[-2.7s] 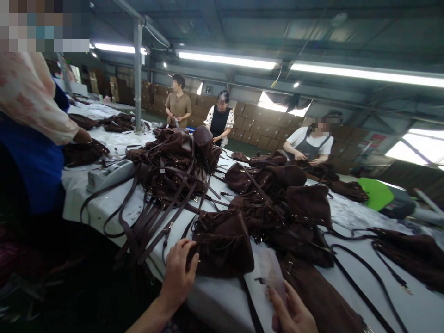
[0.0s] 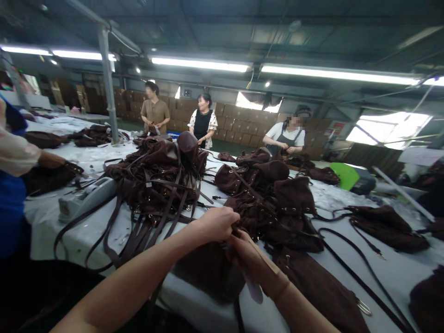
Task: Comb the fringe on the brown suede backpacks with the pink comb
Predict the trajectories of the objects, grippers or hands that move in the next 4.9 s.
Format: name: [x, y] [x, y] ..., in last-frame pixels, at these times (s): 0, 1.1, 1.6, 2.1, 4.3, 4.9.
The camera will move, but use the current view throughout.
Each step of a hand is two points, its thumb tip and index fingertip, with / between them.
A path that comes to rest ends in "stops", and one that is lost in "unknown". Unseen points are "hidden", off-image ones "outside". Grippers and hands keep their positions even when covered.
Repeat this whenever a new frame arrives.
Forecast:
pink comb: [248, 277] [241, 287] [282, 287] hidden hidden [274, 269]
brown suede fringed backpack: [210, 265] [221, 282] [226, 271] [228, 278] [229, 271] [227, 276]
left hand: [230, 225]/[235, 224] [232, 244]/[235, 248] [231, 229]/[231, 235] [251, 220]/[249, 217] [220, 235]/[212, 228] [221, 231]/[224, 241]
right hand: [219, 229]/[220, 238] [247, 289]/[236, 279] [290, 307]/[291, 288] unknown

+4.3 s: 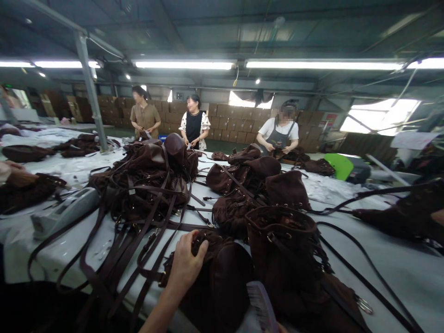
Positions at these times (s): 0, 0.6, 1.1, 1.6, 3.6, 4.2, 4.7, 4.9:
pink comb: hidden [260, 274] [252, 289] [278, 317] [221, 269] [220, 265] [219, 261] [201, 330]
brown suede fringed backpack: [212, 280] [208, 287] [207, 310] [213, 290] [219, 291] [221, 308] [228, 301] [226, 295]
left hand: [202, 240]/[196, 232] [201, 237]/[207, 246] [206, 258]/[209, 262] [191, 248]/[196, 243] [191, 251]/[188, 265] [227, 243]/[213, 251] [217, 273]/[224, 262] [202, 248]/[203, 266]

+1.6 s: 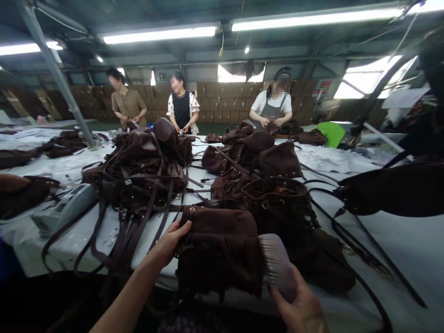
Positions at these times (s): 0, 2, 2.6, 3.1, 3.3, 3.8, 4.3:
pink comb: [277, 265] [225, 235] [223, 231] [221, 228] [210, 280] [227, 240] [232, 240]
brown suede fringed backpack: [219, 252] [225, 252] [227, 264] [232, 258] [231, 255] [229, 259] [233, 260]
left hand: [194, 221]/[199, 216] [195, 224]/[195, 236] [227, 211]/[215, 220] [221, 238]/[226, 228] [206, 220]/[209, 236] [177, 217]/[176, 221] [215, 261]/[213, 256]
right hand: [276, 279]/[281, 260] [232, 241]/[231, 250] [203, 226]/[208, 220] [218, 221]/[210, 220] [219, 255]/[209, 252] [232, 240]/[231, 234] [235, 240]/[237, 233]

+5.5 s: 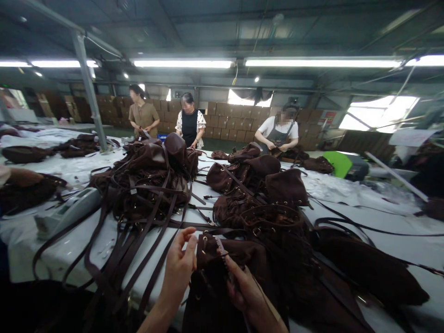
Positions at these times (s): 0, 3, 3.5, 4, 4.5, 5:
pink comb: hidden [205, 245] [217, 241] [227, 237] [228, 252] [229, 255]
brown suede fringed backpack: [229, 287] [222, 261] [216, 269] [212, 276] [222, 285] [222, 288]
left hand: [204, 241]/[203, 234] [214, 253]/[217, 243] unknown

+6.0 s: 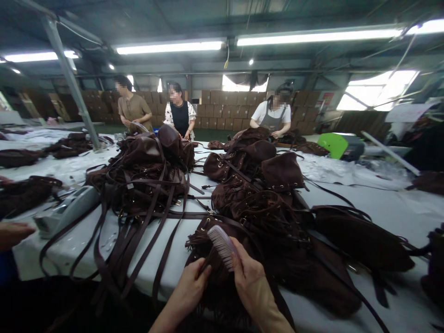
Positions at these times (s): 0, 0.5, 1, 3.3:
pink comb: [223, 247] [209, 251] [226, 243] [231, 266]
brown suede fringed backpack: [225, 270] [221, 265] [218, 263] [214, 273]
left hand: [213, 263]/[214, 271] [213, 255]/[207, 268] [210, 248]/[216, 240] [220, 274]/[221, 289]
right hand: [234, 252]/[227, 236] [216, 258]/[213, 248] [228, 252]/[222, 249] [245, 272]/[239, 259]

